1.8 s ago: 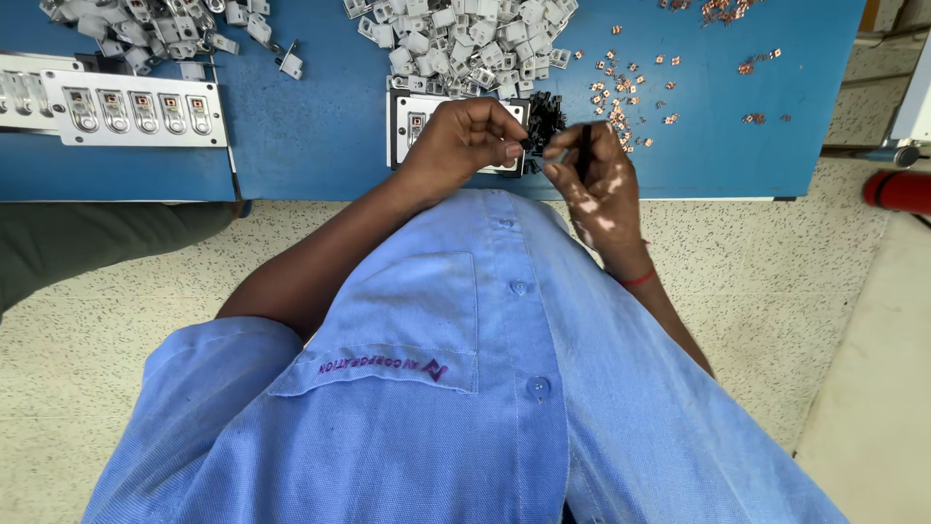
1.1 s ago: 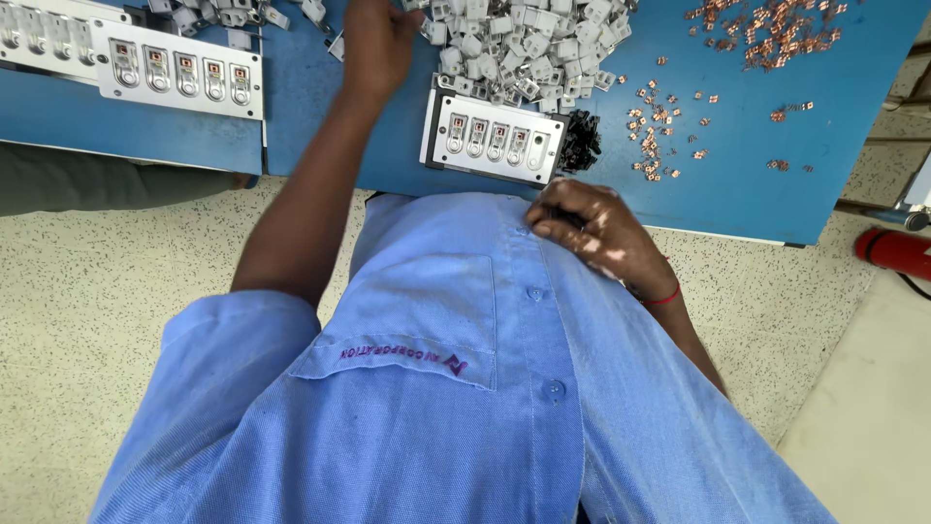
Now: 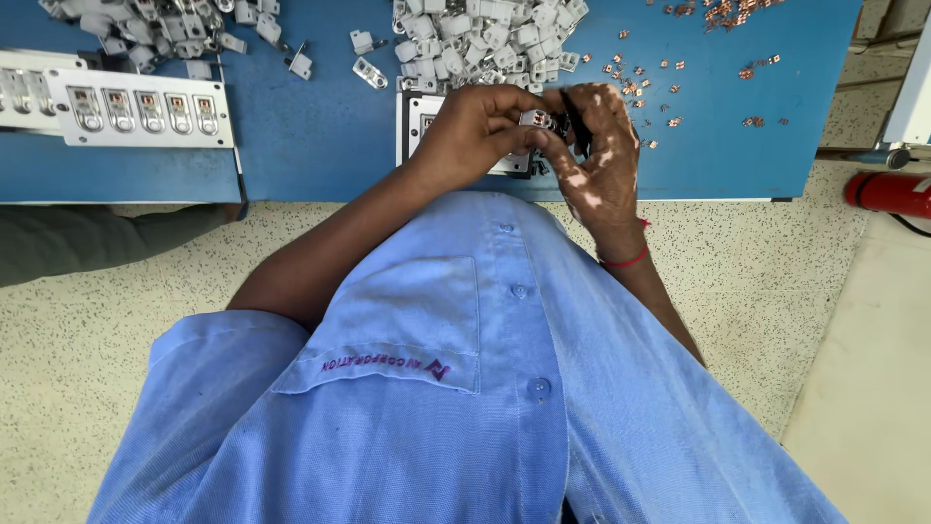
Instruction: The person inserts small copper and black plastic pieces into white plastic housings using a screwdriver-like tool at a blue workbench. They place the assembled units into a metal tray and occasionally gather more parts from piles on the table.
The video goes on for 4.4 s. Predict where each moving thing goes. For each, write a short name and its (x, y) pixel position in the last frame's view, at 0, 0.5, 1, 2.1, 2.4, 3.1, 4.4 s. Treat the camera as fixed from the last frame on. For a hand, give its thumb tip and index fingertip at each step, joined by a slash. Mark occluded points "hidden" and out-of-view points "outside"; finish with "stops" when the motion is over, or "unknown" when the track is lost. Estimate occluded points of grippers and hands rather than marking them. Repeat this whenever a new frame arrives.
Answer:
black tweezer-like tool: (576, 124) (619, 119) (591, 163) (606, 157) (613, 156) (627, 151) (614, 127)
five-slot metal tray: (458, 135) (458, 135) (458, 135) (458, 122) (458, 113) (228, 107) (232, 100)
white plastic housing: (535, 119) (546, 125) (486, 114) (502, 122) (503, 116) (278, 104) (286, 109)
left hand: (536, 134)/(550, 110) (537, 140)/(550, 110) (497, 129)/(499, 96) (499, 141)/(500, 102) (479, 156)/(500, 76) (250, 137)/(265, 62) (522, 24)/(524, 10)
right hand: (542, 126)/(554, 101) (602, 124)/(608, 117) (589, 159)/(582, 160) (593, 155)/(585, 157) (596, 160)/(590, 159) (609, 151)/(604, 154) (615, 139)/(621, 129)

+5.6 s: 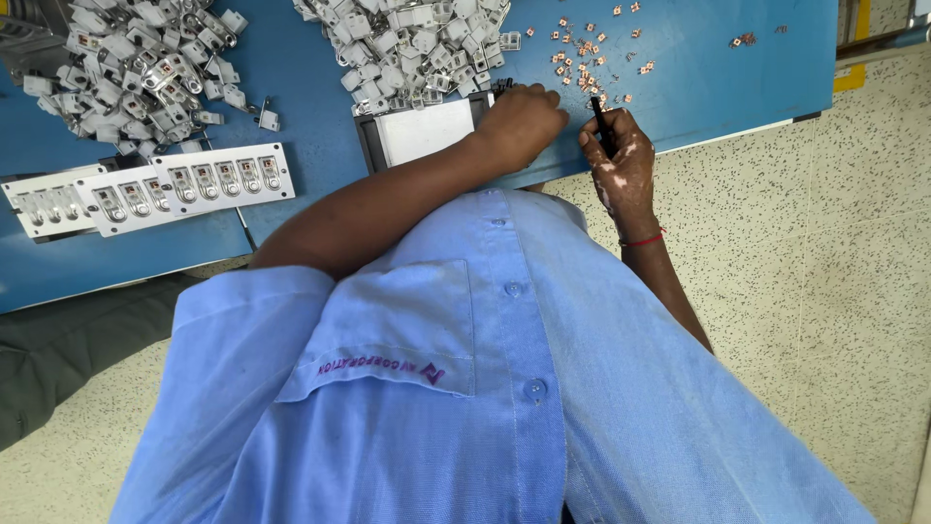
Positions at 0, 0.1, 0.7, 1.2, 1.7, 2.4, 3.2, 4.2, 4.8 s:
black tweezer-like tool: (602, 127) (604, 128) (565, 145) (556, 139) (570, 123) (492, 130) (533, 108) (621, 112) (613, 108)
white plastic housing: hidden hidden hidden hidden hidden (476, 128) (485, 129) (164, 70) hidden
small black plastic piece: hidden hidden (536, 141) (538, 139) (541, 136) (481, 130) hidden hidden hidden
left hand: (537, 133)/(547, 128) (543, 134)/(546, 134) (531, 150)/(528, 126) (415, 39)/(402, 16) (387, 7)/outside (480, 146)/(484, 124) (487, 143)/(490, 118) (204, 84)/(184, 48) (524, 96)/(531, 86)
right hand: (582, 136)/(589, 134) (583, 135)/(592, 133) (535, 145)/(554, 127) (542, 139)/(553, 138) (545, 131)/(551, 132) (478, 128)/(482, 120) (525, 110)/(534, 99) (612, 108)/(610, 103) (599, 114)/(610, 112)

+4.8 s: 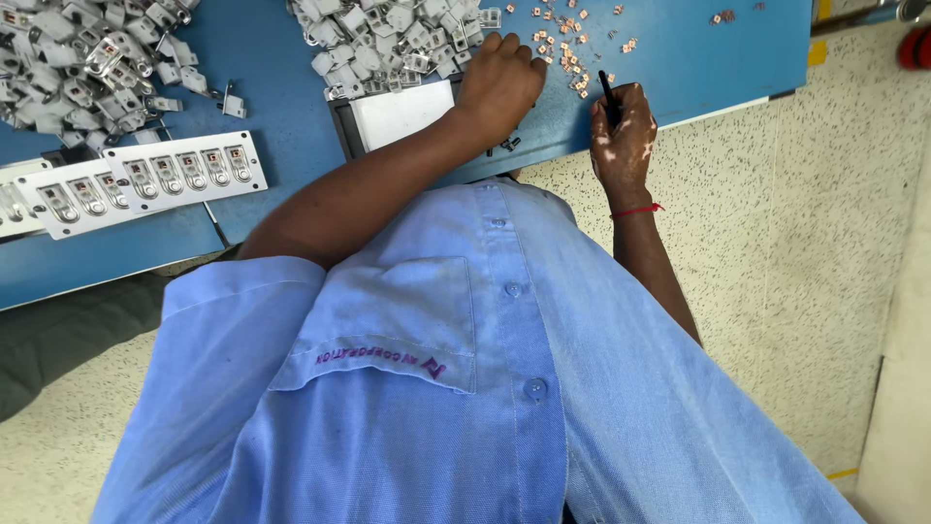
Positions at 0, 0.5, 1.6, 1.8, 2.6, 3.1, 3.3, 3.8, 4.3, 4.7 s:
black tweezer-like tool: (610, 99) (570, 92) (534, 128) (536, 127) (521, 128) (526, 121) (540, 172) (532, 131) (508, 125) (542, 95)
white plastic housing: hidden hidden hidden hidden hidden hidden hidden (456, 54) (473, 127) (480, 124)
small black plastic piece: hidden (527, 105) (501, 133) (504, 137) (493, 131) (491, 121) (495, 122) (503, 125) hidden hidden
left hand: (518, 85)/(525, 75) (503, 106)/(502, 78) (494, 138)/(483, 121) (499, 138)/(485, 123) (486, 115)/(462, 112) (454, 57)/(447, 48) outside (447, 69)/(427, 55) (473, 145)/(465, 124) (477, 142)/(471, 121)
right hand: (595, 105)/(607, 103) (541, 108)/(555, 100) (498, 138)/(512, 113) (503, 141)/(517, 115) (488, 136)/(505, 115) (497, 124)/(511, 114) (502, 186)/(506, 178) (509, 141)/(516, 130) (486, 113)/(485, 107) (530, 98)/(535, 89)

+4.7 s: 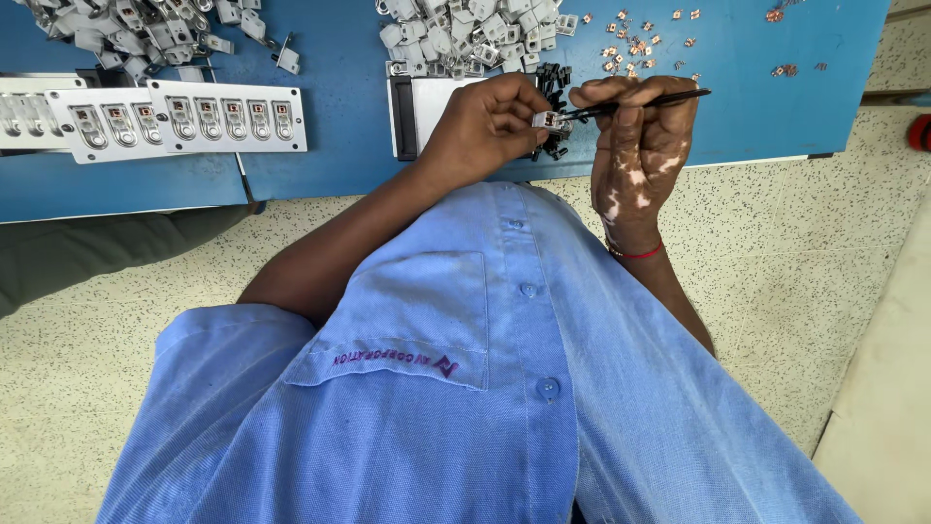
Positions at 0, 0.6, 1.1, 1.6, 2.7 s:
black tweezer-like tool: (640, 103) (641, 118) (694, 80) (706, 116) (562, 113)
white plastic housing: (550, 121) (487, 108) hidden hidden hidden
left hand: (543, 138)/(541, 116) (478, 120)/(479, 98) (343, 37)/outside (581, 119)/(597, 110) (522, 101)/(526, 104)
right hand: (627, 105)/(633, 97) (641, 121)/(640, 109) (685, 92)/(697, 79) (682, 110)/(687, 121) (527, 114)/(541, 105)

